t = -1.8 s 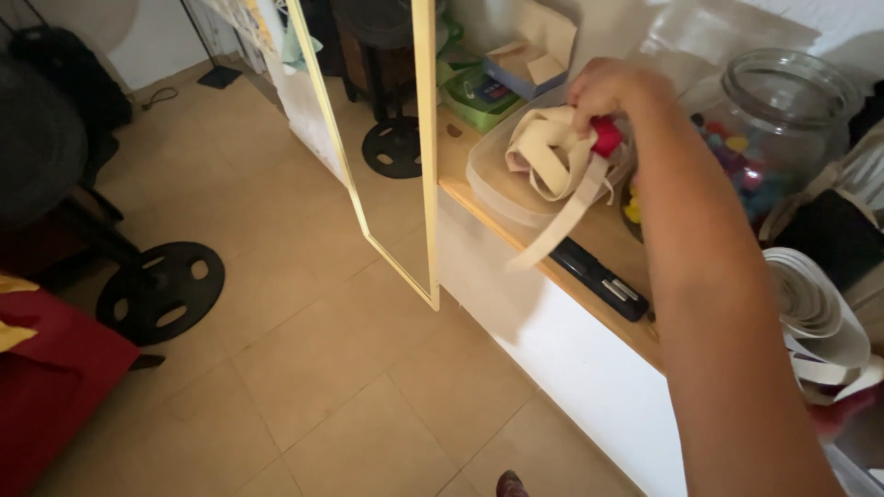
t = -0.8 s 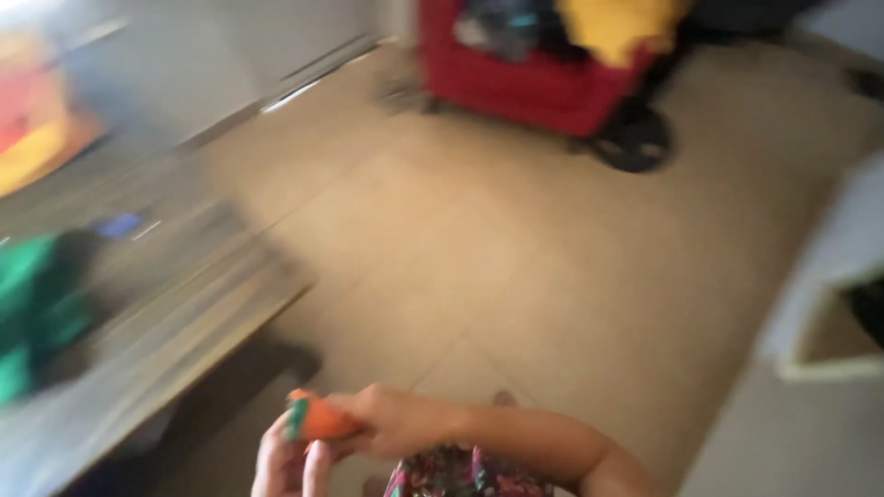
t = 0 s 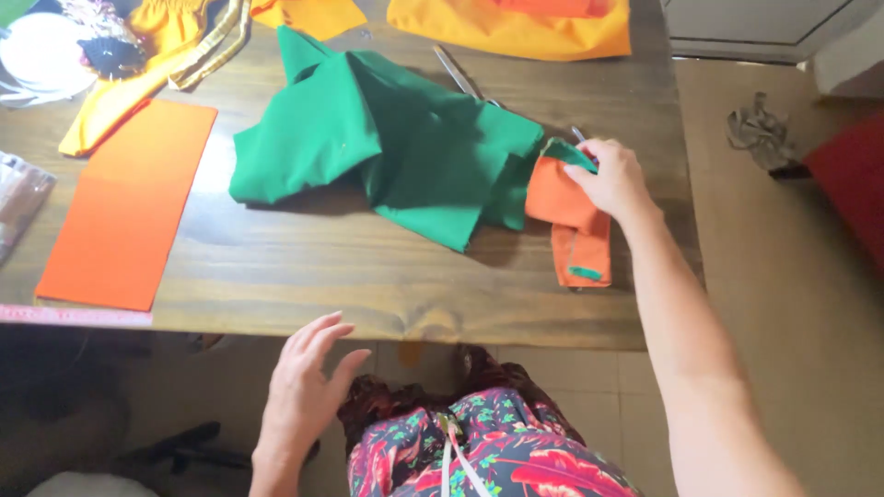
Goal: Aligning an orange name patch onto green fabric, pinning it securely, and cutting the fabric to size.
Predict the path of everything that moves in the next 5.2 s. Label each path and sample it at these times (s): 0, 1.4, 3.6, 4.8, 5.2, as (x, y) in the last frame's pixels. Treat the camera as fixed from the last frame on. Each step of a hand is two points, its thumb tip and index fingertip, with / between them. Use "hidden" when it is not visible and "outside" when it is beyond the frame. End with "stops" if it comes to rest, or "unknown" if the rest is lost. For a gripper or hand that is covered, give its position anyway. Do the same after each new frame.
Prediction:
orange and green PEDRO name patch: (569, 210) (556, 191) (556, 191) (517, 89) (378, 224)
large green fabric: (384, 145) (390, 246) (368, 84) (373, 167) (368, 180)
left hand: (361, 359)/(349, 334) (287, 357)/(302, 297) (92, 123)/(120, 114) (292, 269)/(267, 212) (293, 280)/(270, 221)
right hand: (566, 174)/(580, 160) (515, 352)/(508, 344) (544, 203)/(515, 178) (583, 114)/(582, 109) (419, 252)/(417, 214)

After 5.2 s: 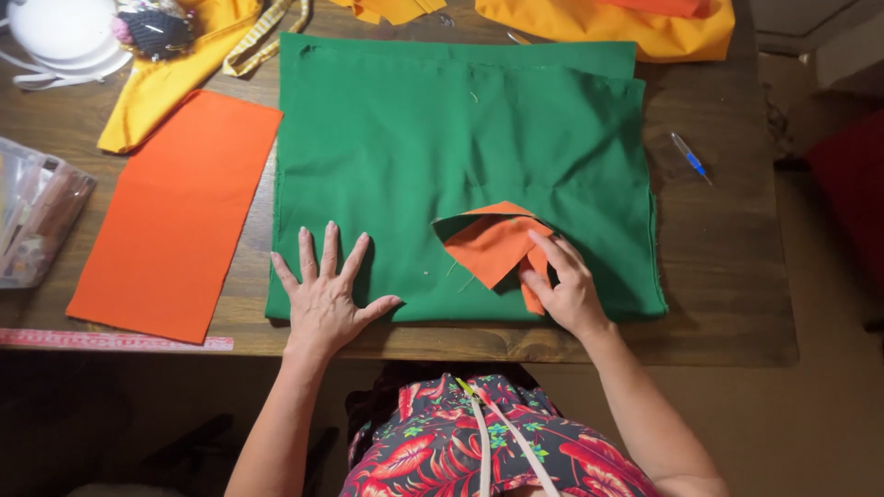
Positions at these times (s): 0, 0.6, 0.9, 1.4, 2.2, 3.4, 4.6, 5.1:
orange and green PEDRO name patch: (500, 246) (547, 266) (536, 266) (481, 255) (313, 158) (297, 145) (291, 149) (280, 147)
left hand: (397, 301)/(367, 237) (395, 319)/(363, 242) (491, 261)/(471, 214) (404, 271)/(400, 263) (320, 253)/(319, 242) (314, 250)/(305, 238) (324, 261)/(301, 241) (305, 245)/(311, 235)
right hand: (530, 271)/(534, 233) (594, 271)/(600, 253) (564, 292)/(575, 273) (557, 169)/(556, 156) (342, 86)/(341, 75) (324, 69)/(328, 53) (341, 83)/(345, 65) (343, 78)/(348, 73)

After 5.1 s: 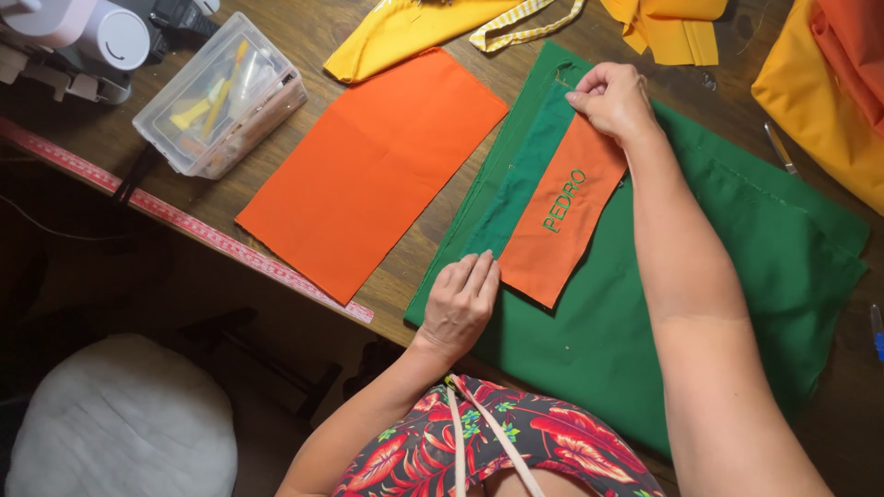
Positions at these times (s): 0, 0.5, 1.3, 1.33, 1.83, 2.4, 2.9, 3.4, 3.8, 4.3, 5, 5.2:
orange and green PEDRO name patch: (550, 196) (557, 198) (573, 200) (573, 201) (712, 296) stops
large green fabric: (628, 255) (628, 255) (628, 255) (628, 255) (639, 290) (610, 311) (565, 309) (507, 220) (499, 194) (469, 186) (468, 203) (465, 202)
left hand: (488, 273)/(495, 263) (481, 270)/(489, 264) (487, 280)/(493, 270) (492, 282)/(494, 271) (512, 347)/(513, 285) (507, 195)/(560, 166) (472, 223)/(476, 182) unknown
right hand: (570, 97)/(580, 97) (575, 101)/(582, 95) (579, 106)/(597, 96) (580, 107)/(599, 95) (684, 205)/(723, 171) (680, 370)/(733, 353) (593, 437)/(640, 429) (493, 432)/(498, 384) (635, 375)/(646, 357) (623, 375)/(640, 360) (631, 372)/(640, 369) (628, 370)/(639, 368)

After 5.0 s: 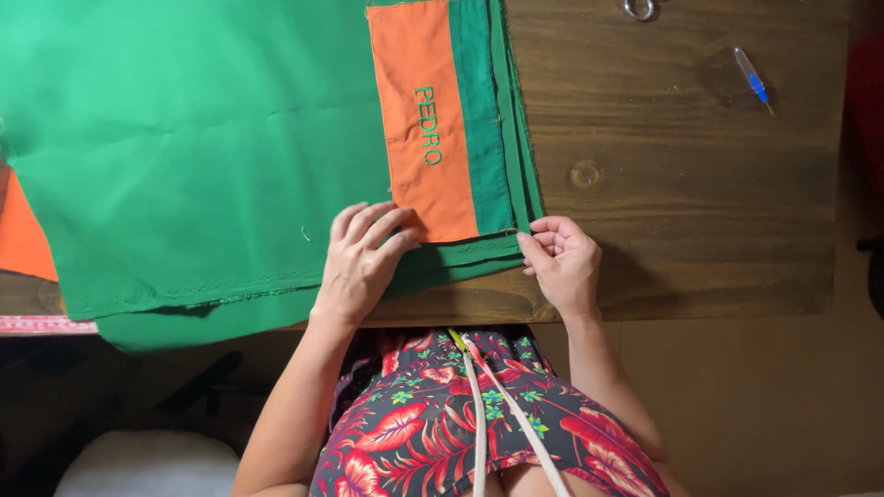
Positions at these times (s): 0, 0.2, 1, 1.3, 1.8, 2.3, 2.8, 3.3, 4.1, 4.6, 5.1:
orange and green PEDRO name patch: (441, 121) (441, 121) (441, 121) (433, 126) (386, 123) (34, 413) outside (6, 104) (43, 286) outside outside
large green fabric: (269, 152) (265, 153) (266, 153) (266, 152) (257, 149) (241, 131) (249, 133) (279, 96) (316, 181) outside outside
left hand: (424, 241)/(419, 234) (417, 230)/(425, 229) (405, 233)/(426, 233) (419, 238)/(450, 231) (303, 208)/(342, 178) (324, 335)/(265, 266) (35, 288)/(8, 234) (123, 124)/(12, 69) (111, 196)/(139, 194) unknown
right hand: (522, 238)/(532, 230) (518, 237)/(531, 229) (515, 235)/(528, 227) (514, 240)/(527, 228) (522, 235)/(529, 224) (507, 223)/(489, 209) outside outside (501, 210)/(528, 195) outside outside

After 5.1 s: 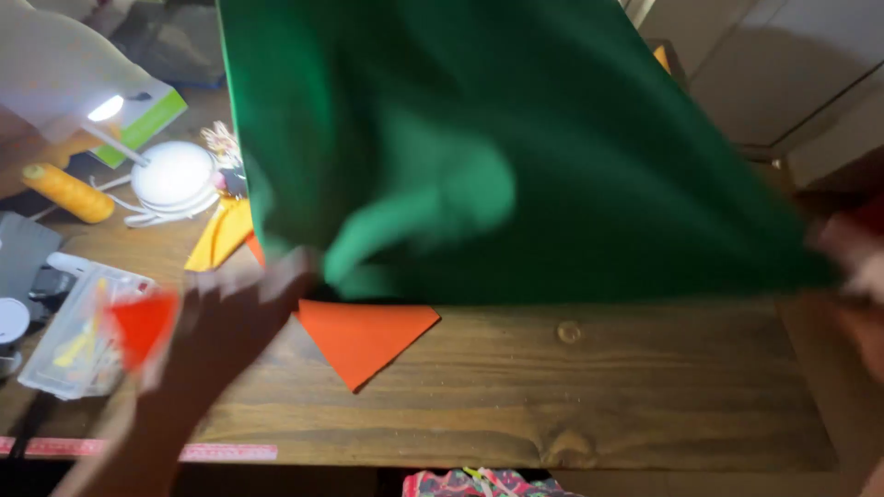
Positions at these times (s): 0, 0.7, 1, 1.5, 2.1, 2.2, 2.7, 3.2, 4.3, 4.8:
orange and green PEDRO name patch: (141, 324) outside outside (318, 380) (275, 436) (285, 443) (235, 344) (216, 393) (395, 373) (483, 433)
large green fabric: (470, 159) (449, 307) (449, 319) (413, 309) (415, 316) (410, 319) (396, 255) (395, 291) (381, 296) (381, 296)
left hand: (246, 245)/(265, 209) outside (334, 471)/(313, 429) (383, 301)/(359, 256) (340, 357)/(321, 319) (371, 355)/(346, 312) (371, 251)/(344, 219) (362, 322)/(339, 280) (512, 466)/(526, 421) outside/(541, 397)
right hand: (821, 284)/(810, 265) outside/(675, 492) (647, 464)/(666, 460) (597, 412)/(614, 400) (580, 409)/(600, 391) (525, 401)/(552, 355) (476, 290)/(499, 249) (515, 271)/(519, 260) (464, 451)/(427, 422) (503, 436)/(524, 439)

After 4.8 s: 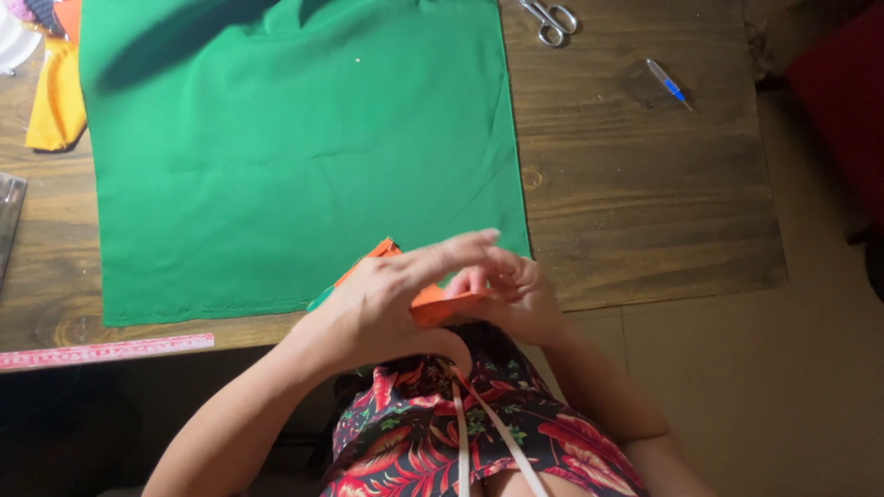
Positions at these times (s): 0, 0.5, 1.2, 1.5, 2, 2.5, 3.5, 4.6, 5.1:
orange and green PEDRO name patch: (431, 301) (490, 272) (535, 188) (537, 182) (550, 163) (536, 164) (523, 154) stops
left hand: (473, 367)/(495, 255) (453, 276)/(446, 243) (498, 171)/(455, 119) (523, 229)/(491, 162) (532, 213)/(487, 161) (523, 173)/(506, 191) (506, 274)/(500, 225) (495, 267)/(505, 254) (496, 270)/(510, 251)
right hand: (455, 301)/(479, 301) (543, 291)/(556, 268) (562, 152)/(570, 149) (563, 143)/(565, 140) (567, 117)/(568, 121) (546, 120)/(576, 66) (527, 72)/(534, 40) (498, 63)/(507, 67) (499, 66)/(505, 61)

